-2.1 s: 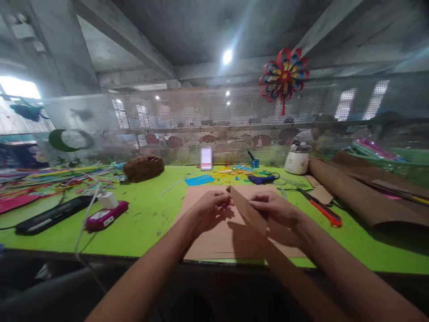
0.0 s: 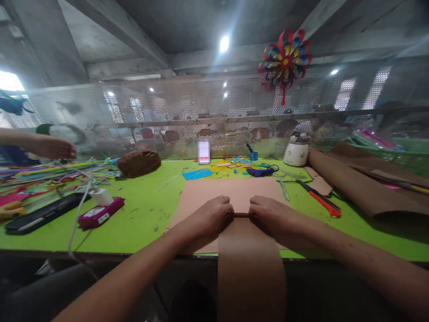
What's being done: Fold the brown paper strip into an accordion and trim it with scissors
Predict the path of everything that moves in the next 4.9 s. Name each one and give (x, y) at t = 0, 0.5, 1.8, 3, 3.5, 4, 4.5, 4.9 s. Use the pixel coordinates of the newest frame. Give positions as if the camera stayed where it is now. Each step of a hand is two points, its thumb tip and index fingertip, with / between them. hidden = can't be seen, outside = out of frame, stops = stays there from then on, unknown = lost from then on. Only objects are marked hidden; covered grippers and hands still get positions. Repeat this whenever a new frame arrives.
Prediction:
brown paper strip: (251, 267) (252, 268) (254, 262) (253, 259) (257, 258) (265, 256) (260, 260) (270, 260)
left hand: (233, 216)/(232, 221) (226, 216)/(224, 221) (239, 212)/(233, 219) (246, 211)/(247, 213) (245, 209)/(242, 213) (239, 205)/(233, 212) (238, 211)/(231, 218) (234, 211)/(231, 217)
right hand: (256, 219)/(256, 222) (263, 223)/(262, 224) (262, 222)/(260, 223) (249, 207)/(251, 215) (254, 205)/(255, 212) (261, 197)/(255, 204) (247, 208)/(250, 212) (250, 207)/(254, 209)

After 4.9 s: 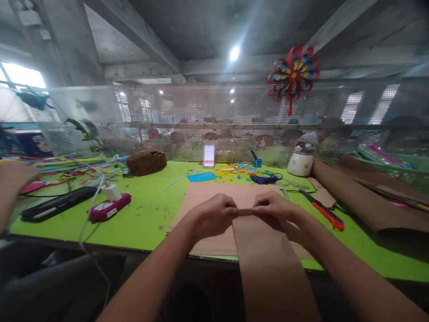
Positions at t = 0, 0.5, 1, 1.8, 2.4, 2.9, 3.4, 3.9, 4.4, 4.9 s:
brown paper strip: (271, 266) (267, 266) (273, 261) (263, 262) (258, 247) (257, 265) (249, 264) (249, 266) (248, 269) (248, 272)
left hand: (237, 214)/(234, 220) (245, 217)/(240, 220) (243, 212)/(237, 215) (240, 228)/(246, 226) (238, 194)/(240, 202) (238, 219)/(237, 220) (234, 217)/(231, 218) (232, 216)/(231, 221) (226, 216)/(228, 222) (225, 224)/(231, 224)
right hand: (253, 212)/(257, 215) (253, 212)/(259, 216) (260, 202)/(265, 206) (259, 229)/(244, 226) (247, 215)/(250, 223) (244, 217)/(245, 219) (247, 216)/(248, 218) (250, 216)/(252, 223) (253, 222)/(253, 225) (255, 226)/(255, 228)

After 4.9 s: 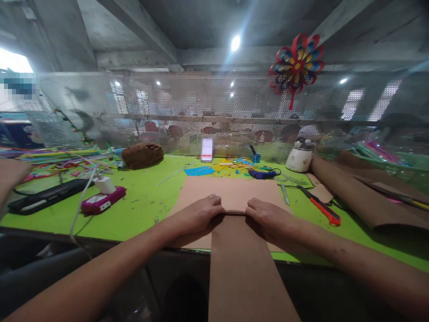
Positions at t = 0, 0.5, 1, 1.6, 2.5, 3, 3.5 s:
brown paper strip: (244, 267) (247, 257) (259, 258) (256, 256) (257, 256) (255, 256) (264, 259)
left hand: (222, 218)/(227, 218) (242, 200)/(228, 209) (246, 209)/(235, 218) (245, 211)/(234, 218) (243, 209)/(242, 215) (244, 208)/(244, 213) (241, 209)/(234, 216)
right hand: (252, 221)/(251, 223) (260, 221)/(255, 222) (261, 214)/(258, 216) (261, 210)/(255, 202) (250, 207)/(254, 209) (247, 204)/(252, 212) (249, 203)/(257, 210)

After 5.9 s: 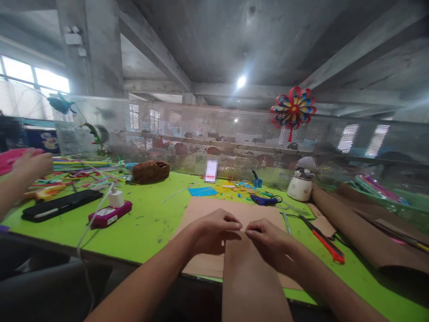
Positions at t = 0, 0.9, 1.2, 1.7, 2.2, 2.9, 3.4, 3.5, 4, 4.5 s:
brown paper strip: (251, 277) (247, 300) (248, 302) (251, 311) (254, 316) (252, 316) (245, 295) (249, 295) (242, 292) (251, 296)
left hand: (242, 226)/(243, 229) (241, 238)/(241, 237) (239, 238)/(241, 240) (234, 236)/(242, 240) (233, 242)/(244, 243) (231, 240)/(239, 242) (250, 228)/(241, 236) (249, 231)/(241, 238) (244, 238)/(241, 243) (249, 237)/(244, 242)

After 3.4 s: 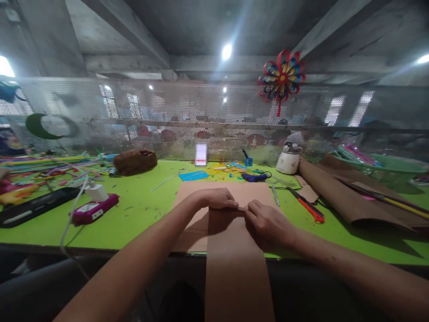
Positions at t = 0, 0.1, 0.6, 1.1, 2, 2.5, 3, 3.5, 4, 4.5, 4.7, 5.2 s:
brown paper strip: (237, 264) (240, 263) (233, 263) (241, 265) (252, 262) (253, 261) (255, 249) (243, 251) (243, 255) (242, 264) (237, 266) (241, 273)
left hand: (239, 207)/(231, 214) (238, 209)/(231, 216) (233, 216)/(231, 221) (238, 214)/(234, 220) (232, 217)/(226, 221) (235, 214)/(227, 219) (230, 203)/(221, 212) (237, 223)/(239, 228) (232, 200)/(231, 208) (231, 215)/(231, 216) (226, 216)/(226, 215) (229, 215)/(228, 214)
right hand: (250, 221)/(249, 221) (250, 220)/(249, 221) (250, 208)/(242, 208) (238, 212)/(244, 222) (248, 209)/(256, 216) (249, 207)/(258, 214) (256, 191)/(251, 195) (247, 218)/(244, 218) (238, 213)/(246, 221) (235, 214)/(235, 219) stops

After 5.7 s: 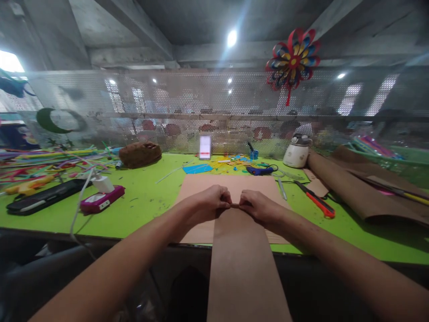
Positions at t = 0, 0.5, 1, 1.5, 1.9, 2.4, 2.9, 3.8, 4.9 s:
brown paper strip: (244, 263) (246, 264) (247, 265) (246, 268) (241, 254) (254, 256) (252, 255) (249, 255) (246, 256)
left hand: (228, 208)/(231, 207) (229, 208)/(232, 208) (226, 206)/(233, 210) (219, 208)/(231, 212) (230, 188)/(229, 198) (246, 199)/(238, 209) (242, 204)/(231, 210) (240, 203)/(229, 210) (234, 206)/(231, 211)
right hand: (242, 207)/(243, 209) (245, 207)/(246, 211) (254, 209)/(250, 214) (256, 213)/(254, 215) (255, 210)/(254, 214) (258, 210)/(249, 201) (258, 205)/(251, 197) (245, 199)/(253, 205) (243, 205)/(248, 212)

